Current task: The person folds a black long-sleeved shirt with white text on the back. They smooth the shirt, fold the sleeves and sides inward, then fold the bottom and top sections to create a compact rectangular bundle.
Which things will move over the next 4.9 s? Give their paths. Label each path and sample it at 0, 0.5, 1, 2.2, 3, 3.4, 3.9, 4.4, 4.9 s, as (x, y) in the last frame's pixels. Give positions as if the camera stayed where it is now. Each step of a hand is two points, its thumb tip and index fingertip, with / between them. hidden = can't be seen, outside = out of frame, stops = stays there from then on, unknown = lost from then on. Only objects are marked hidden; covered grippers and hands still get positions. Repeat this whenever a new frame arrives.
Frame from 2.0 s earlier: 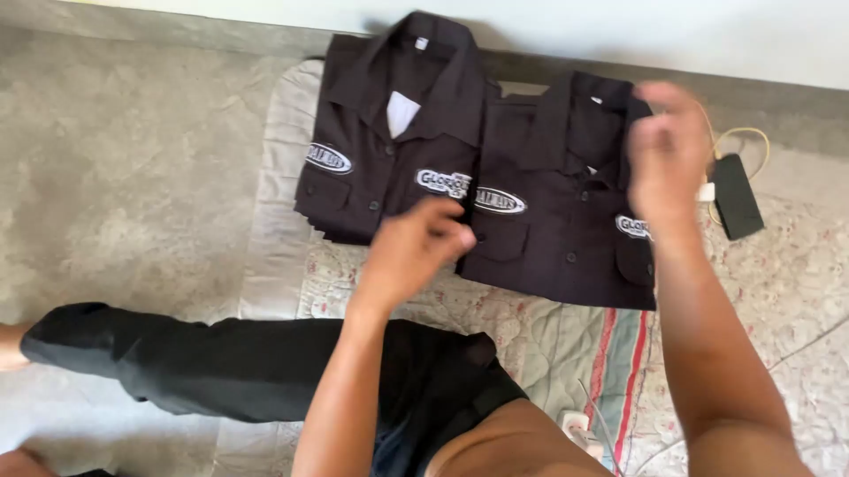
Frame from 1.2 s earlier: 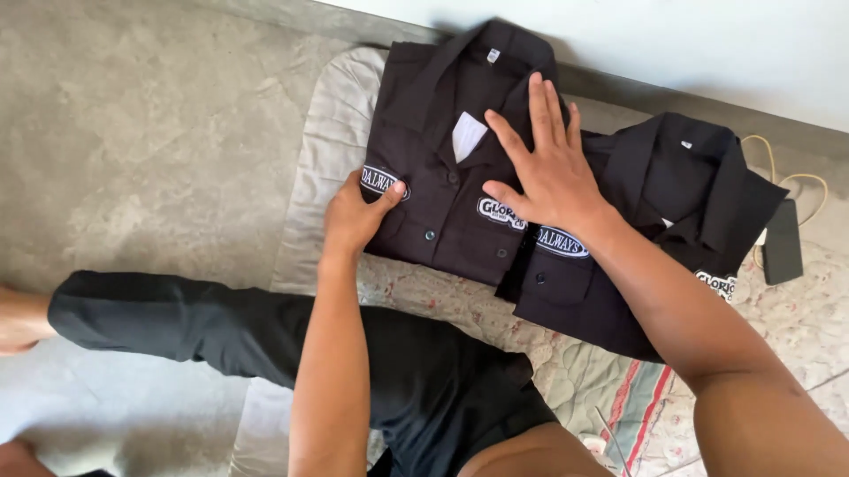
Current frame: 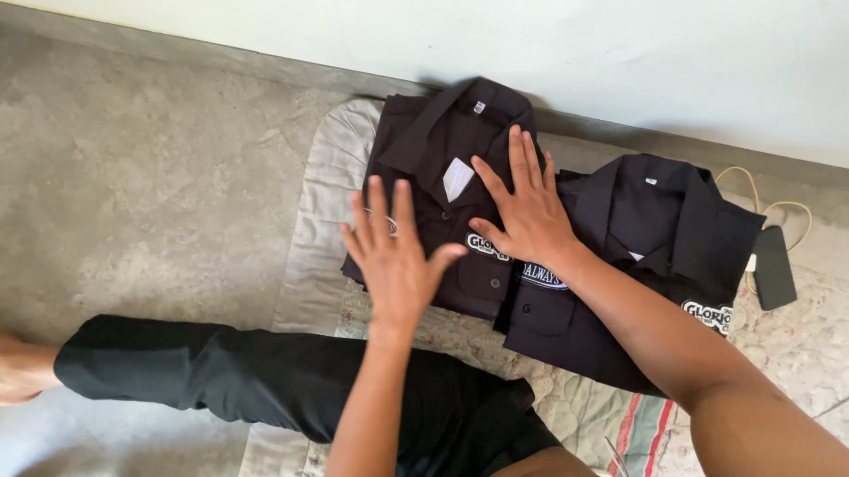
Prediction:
left hand: (470, 255)/(403, 183) (471, 245)/(418, 177) (467, 293)/(396, 229) (451, 291)/(430, 244) (497, 313)/(442, 260) (523, 297)/(447, 225) (485, 265)/(430, 224) (481, 275)/(433, 225) (501, 320)/(444, 261)
right hand: (466, 221)/(473, 156) (464, 216)/(470, 151) (466, 226)/(469, 162) (421, 201)/(432, 146) (428, 200)/(447, 145) (430, 194)/(451, 140) (429, 198)/(447, 143) (433, 200)/(454, 145) (429, 206)/(449, 155)

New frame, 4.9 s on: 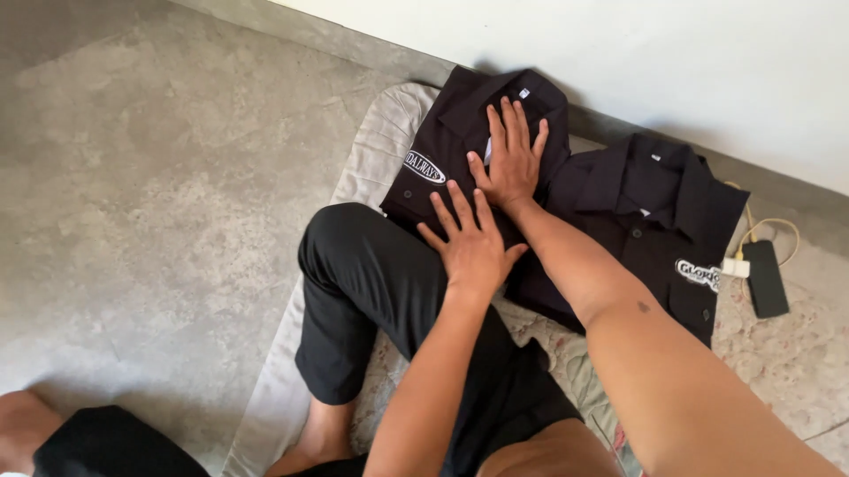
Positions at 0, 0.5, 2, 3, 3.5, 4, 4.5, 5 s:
left hand: (521, 254)/(476, 194) (522, 247)/(482, 190) (549, 246)/(506, 201) (499, 207)/(449, 158) (459, 191)/(403, 158) (228, 353)/(209, 337) outside outside
right hand: (468, 149)/(490, 107) (469, 150)/(487, 103) (492, 164)/(496, 107) (480, 179)/(498, 115) (500, 141)/(521, 93) (267, 294)/(242, 261) outside outside

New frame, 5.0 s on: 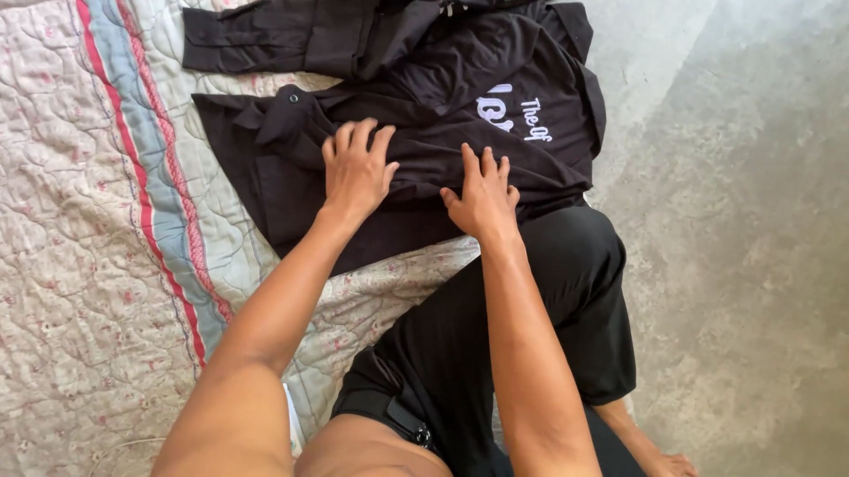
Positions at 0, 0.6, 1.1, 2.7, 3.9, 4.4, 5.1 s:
black long-sleeved shirt with white text: (424, 143) (416, 152) (412, 157) (425, 152) (396, 161) (399, 164) (438, 148)
left hand: (393, 166)/(390, 129) (385, 258)/(382, 243) (406, 212)/(402, 169) unknown
right hand: (442, 196)/(464, 149) (446, 196)/(463, 175) (459, 225)/(452, 215) (448, 231)/(456, 206) (471, 194)/(518, 168) (464, 200)/(497, 164) (597, 188)/(616, 149)

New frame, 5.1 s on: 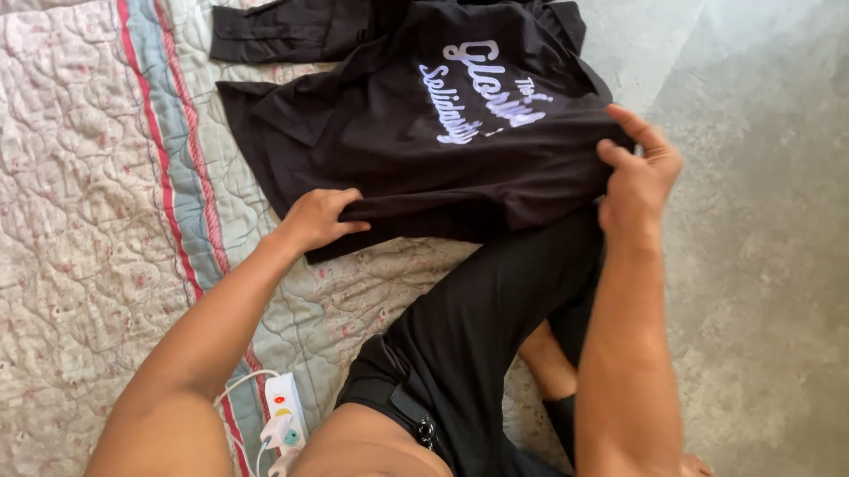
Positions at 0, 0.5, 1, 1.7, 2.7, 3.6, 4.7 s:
black long-sleeved shirt with white text: (444, 133) (580, 148) (694, 230) (738, 366) (762, 358) (776, 339) (793, 346)
left hand: (368, 224)/(358, 207) (485, 148)/(472, 142) (619, 186)/(599, 172) (647, 300)/(645, 296) (617, 272)/(610, 266) (625, 269)/(646, 254) (666, 219)/(672, 219)
right hand: (594, 146)/(610, 108) (740, 248)/(740, 218) (824, 357)/(832, 331) outside (731, 413)/(746, 404) (757, 432)/(797, 447) outside

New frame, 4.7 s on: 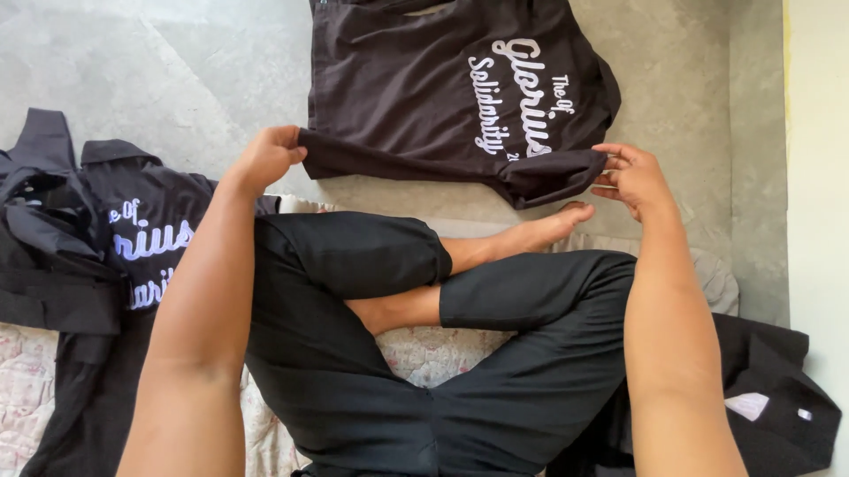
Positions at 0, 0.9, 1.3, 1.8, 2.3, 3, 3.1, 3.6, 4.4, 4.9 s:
black long-sleeved shirt with white text: (458, 93) (445, 116) (445, 107) (441, 112) (440, 113) (441, 109) (442, 109) (443, 112) (444, 109) (442, 103)
left hand: (304, 152)/(310, 145) (299, 166)/(289, 162) (307, 148)/(288, 137) (293, 178)/(289, 166) (302, 135)/(298, 133) (299, 128)/(288, 118) (304, 134)/(280, 117) (301, 182)/(292, 175) (299, 137)/(275, 133) (294, 113)/(295, 110)
right hand: (609, 178)/(595, 147) (582, 192)/(574, 175) (587, 148)/(613, 123) (581, 172)/(594, 160) (580, 138)/(586, 133) (574, 128)/(598, 106) (578, 135)/(601, 112) (585, 179)/(597, 164) (587, 141)/(599, 134) (589, 125)/(588, 122)

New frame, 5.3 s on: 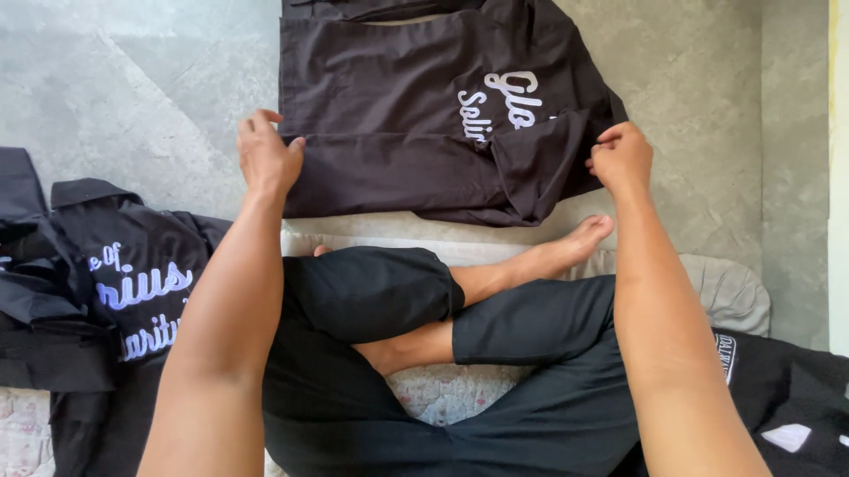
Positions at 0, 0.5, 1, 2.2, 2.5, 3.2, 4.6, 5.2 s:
left hand: (301, 142)/(279, 125) (466, 239)/(483, 200) (501, 249)/(508, 191) (472, 230)/(475, 197) (467, 226)/(467, 212) (354, 214)/(351, 185) (365, 209)/(335, 196) (339, 198)/(328, 189)
right hand: (597, 149)/(598, 143) (555, 158)/(557, 137) (545, 197)/(542, 160) (530, 194)/(538, 161) (519, 185)/(537, 155) (522, 184)/(539, 152) (554, 167)/(561, 155) (569, 197)/(557, 193)

